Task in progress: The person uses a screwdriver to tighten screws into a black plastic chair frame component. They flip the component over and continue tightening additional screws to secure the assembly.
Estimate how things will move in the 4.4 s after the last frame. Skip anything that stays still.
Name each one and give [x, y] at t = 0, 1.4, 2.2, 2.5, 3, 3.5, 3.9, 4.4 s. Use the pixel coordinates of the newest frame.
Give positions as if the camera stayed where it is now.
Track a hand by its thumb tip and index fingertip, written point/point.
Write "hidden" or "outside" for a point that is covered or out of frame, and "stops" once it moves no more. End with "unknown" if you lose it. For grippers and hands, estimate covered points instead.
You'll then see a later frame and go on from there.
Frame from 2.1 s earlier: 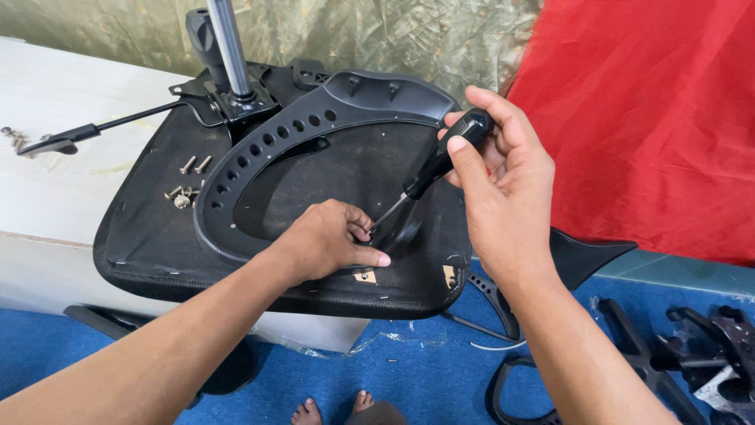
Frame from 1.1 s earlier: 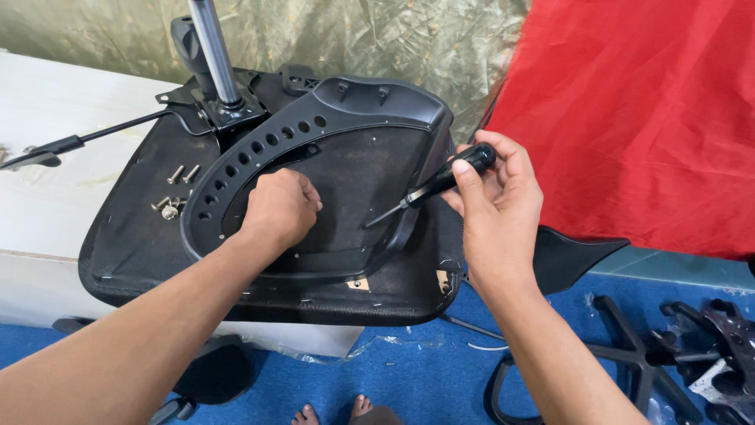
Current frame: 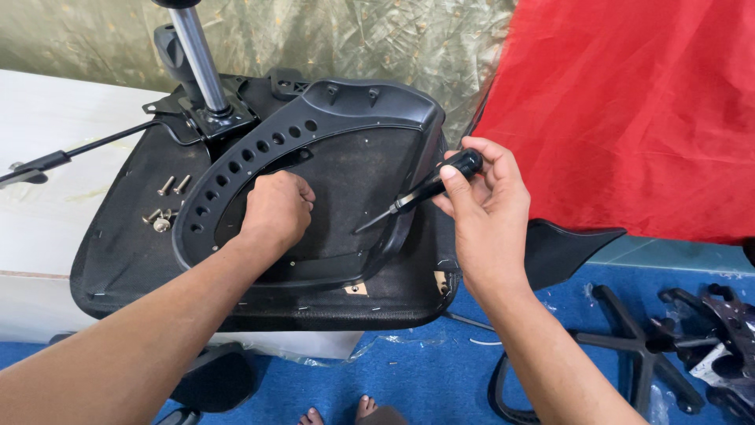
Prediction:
black-handled screwdriver: [422, 191] [416, 188] [412, 169] [424, 147] [435, 146] [408, 184] [392, 184] [386, 185]
left hand: [305, 205]/[309, 200] [261, 157]/[249, 140] [232, 183]/[226, 153] [238, 180]/[232, 153] [257, 187]/[247, 162] [320, 223]/[316, 204] [343, 290]/[330, 247] [344, 292]/[335, 254]
right hand: [447, 169]/[462, 142] [421, 204]/[423, 199] [424, 187]/[408, 190] [435, 162]/[419, 166] [445, 159]/[431, 164] [414, 181]/[438, 148] [396, 172]/[420, 102] [389, 175]/[411, 107]

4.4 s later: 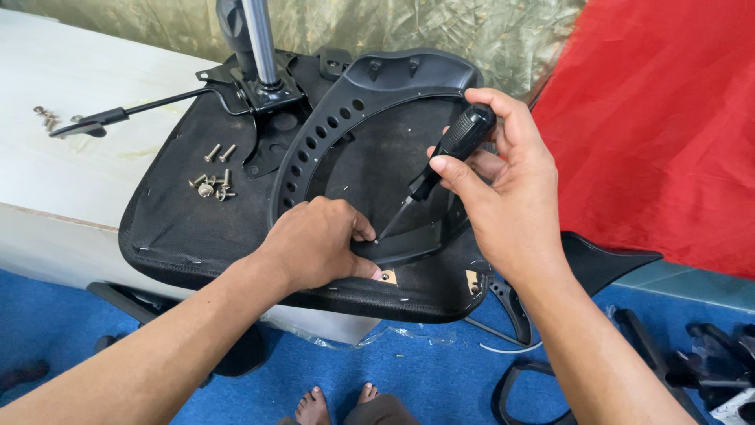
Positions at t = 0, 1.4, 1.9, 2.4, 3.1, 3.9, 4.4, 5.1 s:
black-handled screwdriver: [433, 172] [424, 172] [422, 174] [422, 174] [426, 177] [421, 182] stops
right hand: [437, 163]/[469, 95] [419, 171]/[438, 98] [425, 166]/[441, 96] [426, 158]/[439, 98] [424, 154]/[442, 104] [412, 162]/[423, 103] [421, 157]/[428, 111] [433, 143]/[439, 110]

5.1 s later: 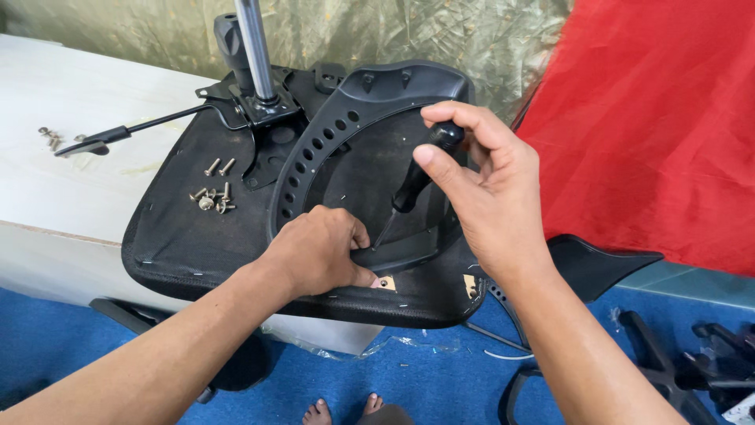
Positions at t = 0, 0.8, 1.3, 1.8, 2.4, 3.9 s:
black-handled screwdriver: [413, 185] [418, 187] [427, 181] [429, 186] [422, 181] [423, 180]

